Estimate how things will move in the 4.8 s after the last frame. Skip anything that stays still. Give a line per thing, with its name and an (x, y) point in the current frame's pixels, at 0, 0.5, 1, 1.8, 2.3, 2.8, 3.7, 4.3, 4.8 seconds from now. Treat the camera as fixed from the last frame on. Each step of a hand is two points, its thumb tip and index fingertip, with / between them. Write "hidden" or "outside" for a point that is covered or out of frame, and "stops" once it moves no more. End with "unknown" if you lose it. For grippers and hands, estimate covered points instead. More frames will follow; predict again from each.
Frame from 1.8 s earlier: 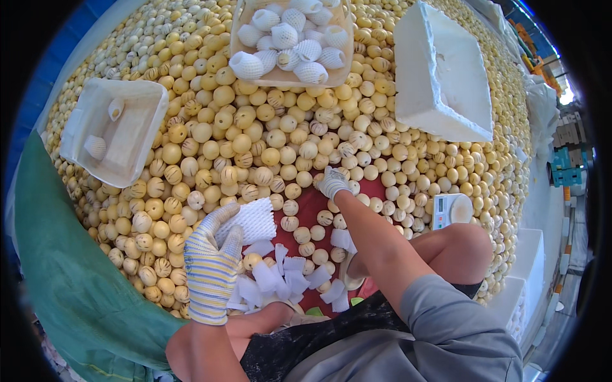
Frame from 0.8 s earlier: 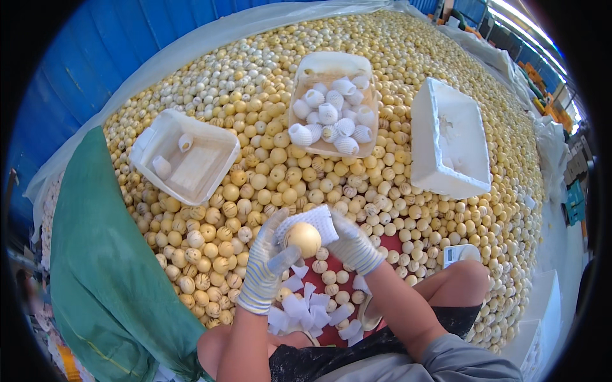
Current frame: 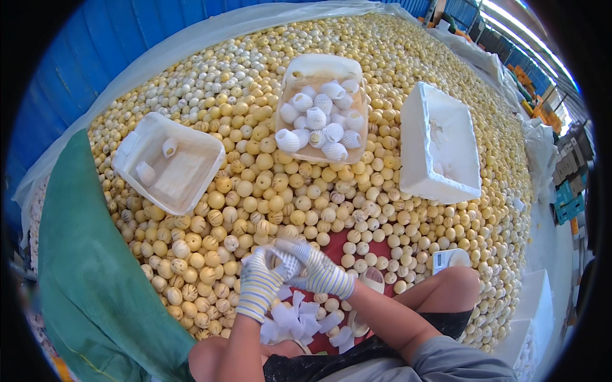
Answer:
white foam net sleeve: (285, 262) (328, 103) hidden hidden hidden hidden hidden hidden hidden
white foam net sleeve: (354, 290) (354, 290) (342, 280) (302, 253) (308, 250) (303, 236) (308, 244) (299, 239) (321, 248)
striped yellow pepino melon: hidden hidden hidden hidden hidden (338, 236) (315, 261) (308, 249) (483, 331)
left hand: (289, 262)/(271, 246) (283, 257)/(266, 241) (282, 260)/(271, 243) (281, 252)/(272, 230) (299, 259)/(291, 243) (293, 249)/(285, 235) (324, 275)/(306, 233) (308, 258)/(299, 225) (297, 240)/(299, 217)
right hand: (288, 275)/(284, 240) (349, 167)/(339, 169) (347, 275)/(347, 269) (303, 249)/(300, 237) (336, 232)/(339, 231) (335, 237)/(338, 234) (322, 233)/(296, 237) (308, 243)/(295, 238) (494, 334)/(490, 329)

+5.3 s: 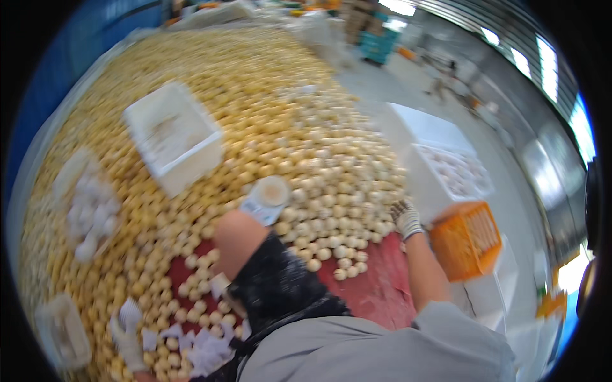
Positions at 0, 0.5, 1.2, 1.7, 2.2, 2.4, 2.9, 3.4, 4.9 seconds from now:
white foam net sleeve: (129, 313) (128, 330) (136, 333) (134, 307) (127, 304) (128, 295) (124, 310) (57, 333) (57, 333)
yellow pepino melon: hidden hidden (168, 250) (127, 315) (132, 316) (132, 308) (125, 311) (57, 333) (57, 333)
white foam net sleeve: (169, 332) (169, 332) (169, 332) (169, 332) (169, 332) (169, 332) (169, 332) (166, 334) (103, 325)
left hand: (126, 316)/(116, 308) (116, 335)/(106, 327) (114, 330)/(104, 321) (102, 324)/(104, 315) (110, 338)/(98, 314) (119, 325)/(101, 311) (101, 337)/(100, 336) (85, 352)/(85, 347) (117, 328)/(106, 323)
right hand: (405, 195)/(399, 198) (161, 233)/(162, 229) (162, 258)/(159, 247) (115, 325)/(95, 306) (113, 305)/(108, 305) (119, 312)/(105, 294) (111, 325)/(107, 311) (169, 332)/(163, 323) (121, 317)/(119, 311)

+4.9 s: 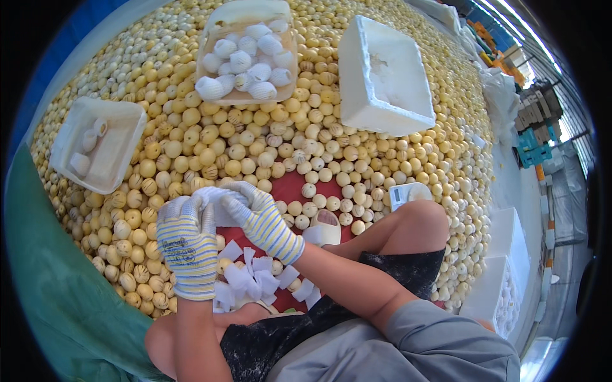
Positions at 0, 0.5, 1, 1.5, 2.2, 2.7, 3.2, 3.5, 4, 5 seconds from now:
white foam net sleeve: (218, 204) (177, 199) (163, 191) (206, 190) (224, 187) (238, 184) (230, 31) stops
yellow pepino melon: hidden hidden (218, 222) (141, 190) (168, 198) (220, 180) (217, 38) (217, 38) hidden hidden
white foam net sleeve: (314, 234) (314, 234) (314, 234) (314, 234) (314, 234) (314, 234) (314, 234) (302, 230) (225, 208) (225, 185)
left hand: (210, 207)/(199, 190) (181, 202)/(170, 186) (165, 199)/(155, 185) (197, 195)/(187, 174) (234, 205)/(202, 174) (219, 205)/(200, 187) (214, 209)/(199, 193) (221, 208)/(209, 191) (215, 205)/(199, 189) (213, 195)/(204, 180)
right hand: (228, 198)/(225, 187) (228, 208)/(229, 207) (232, 235)/(235, 214) (209, 204)/(209, 159) (242, 196)/(239, 163) (237, 180)/(233, 167) (301, 214)/(310, 200) (309, 222)/(313, 215) (244, 209)/(240, 192) (286, 204)/(284, 191)

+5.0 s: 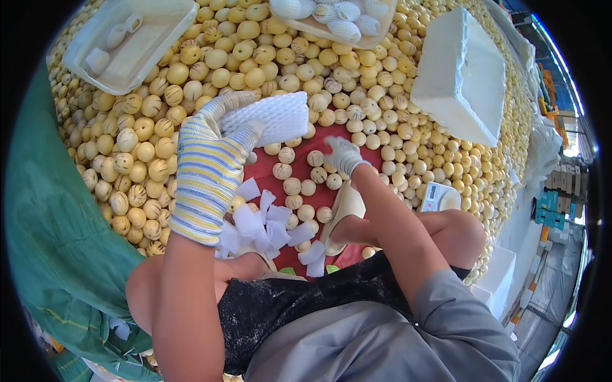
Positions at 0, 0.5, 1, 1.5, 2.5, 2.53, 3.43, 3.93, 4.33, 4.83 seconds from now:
white foam net sleeve: (271, 118) (248, 125) (291, 122) (239, 125) (118, 32) stops
pale yellow pepino melon: hidden (306, 108) (274, 141) (231, 125) (118, 34) stops
white foam net sleeve: hidden hidden hidden hidden (272, 218) (274, 218) (266, 126) (289, 108) (274, 114) (269, 127)
left hand: (253, 128)/(242, 104) (251, 123)/(233, 107) (278, 156)/(260, 90) (235, 135)/(219, 107) (158, 106)/(158, 101) (163, 105)/(162, 100) (239, 137)/(220, 104) (280, 135)/(265, 82) (256, 125)/(246, 89) (277, 132)/(261, 100)
right hand: (315, 156)/(316, 141) (310, 118)/(309, 93) (276, 134)/(266, 112) (257, 156)/(257, 88) (264, 198)/(267, 187) (265, 200)/(267, 190) (276, 148)/(282, 127) (305, 132)/(311, 110) (314, 216)/(313, 207) (297, 156)/(311, 90)

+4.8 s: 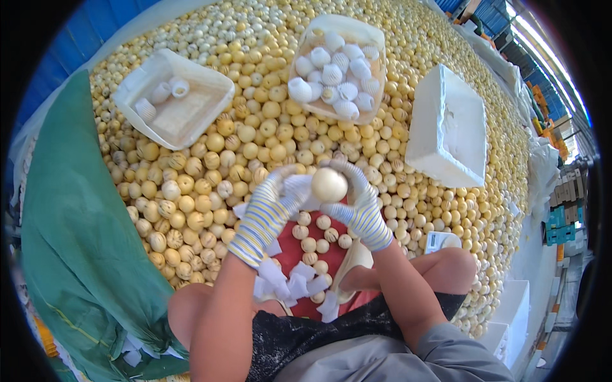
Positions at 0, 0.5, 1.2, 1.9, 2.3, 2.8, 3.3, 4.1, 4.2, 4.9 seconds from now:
white foam net sleeve: (300, 190) (325, 185) (277, 195) (182, 96) stops
pale striped pepino melon: (329, 185) (305, 189) (266, 194) (182, 96) stops
white foam net sleeve: (273, 247) (273, 247) (273, 247) (273, 247) (278, 226) (303, 184) (314, 188) (279, 183) (285, 186) (322, 179)
striped yellow pepino melon: hidden hidden hidden hidden hidden (326, 234) (326, 234) (330, 197) (331, 176) (314, 197)
left hand: (309, 191)/(297, 169) (308, 195)/(302, 156) (273, 203)/(255, 180) (240, 171)/(223, 158) (249, 175)/(237, 163) (293, 184)/(280, 162) (309, 190)/(300, 155) (272, 188)/(267, 171) (284, 187)/(274, 171) (322, 215)/(302, 163)
right hand: (321, 208)/(331, 163) (337, 184)/(319, 167) (273, 215)/(272, 169) (273, 237)/(275, 221) (283, 226)/(288, 222) (316, 190)/(313, 178) (330, 183)/(324, 177) (335, 196)/(330, 188) (338, 185)/(335, 164) (347, 199)/(307, 178)

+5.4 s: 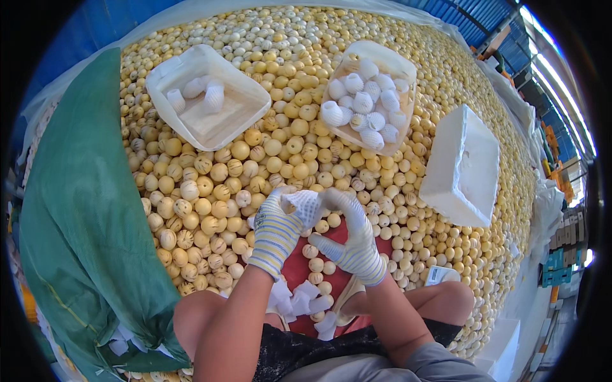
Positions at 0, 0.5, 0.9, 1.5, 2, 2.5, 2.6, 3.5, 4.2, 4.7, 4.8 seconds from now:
white foam net sleeve: (304, 207) (248, 125) (237, 96) stops
striped yellow pepino melon: (293, 206) (248, 125) (237, 96) stops
white foam net sleeve: hidden hidden (277, 294) (319, 198) (324, 207) (308, 220) (325, 217) (277, 200) (354, 212) (352, 212) (335, 214)
yellow pepino melon: hidden hidden hidden hidden hidden hidden hidden (302, 236) (338, 220) (335, 220) (322, 217)
left hand: (313, 209)/(295, 185) (270, 180)/(257, 168) (264, 187)/(255, 176) (306, 215)/(291, 197) (309, 211)/(310, 178) (298, 219)/(300, 194) (310, 212)/(310, 187) (270, 201)/(265, 182) (334, 231)/(329, 183) (343, 234)/(327, 186) (338, 229)/(321, 185)
right hand: (314, 236)/(329, 194) (275, 137)/(264, 140) (266, 279)/(276, 274) (334, 199)/(334, 184) (324, 224)/(332, 212) (280, 279)/(283, 269) (275, 282)/(279, 272) (293, 245)/(301, 226) (375, 205)/(351, 192) (358, 226)/(370, 201) (335, 240)/(343, 212)

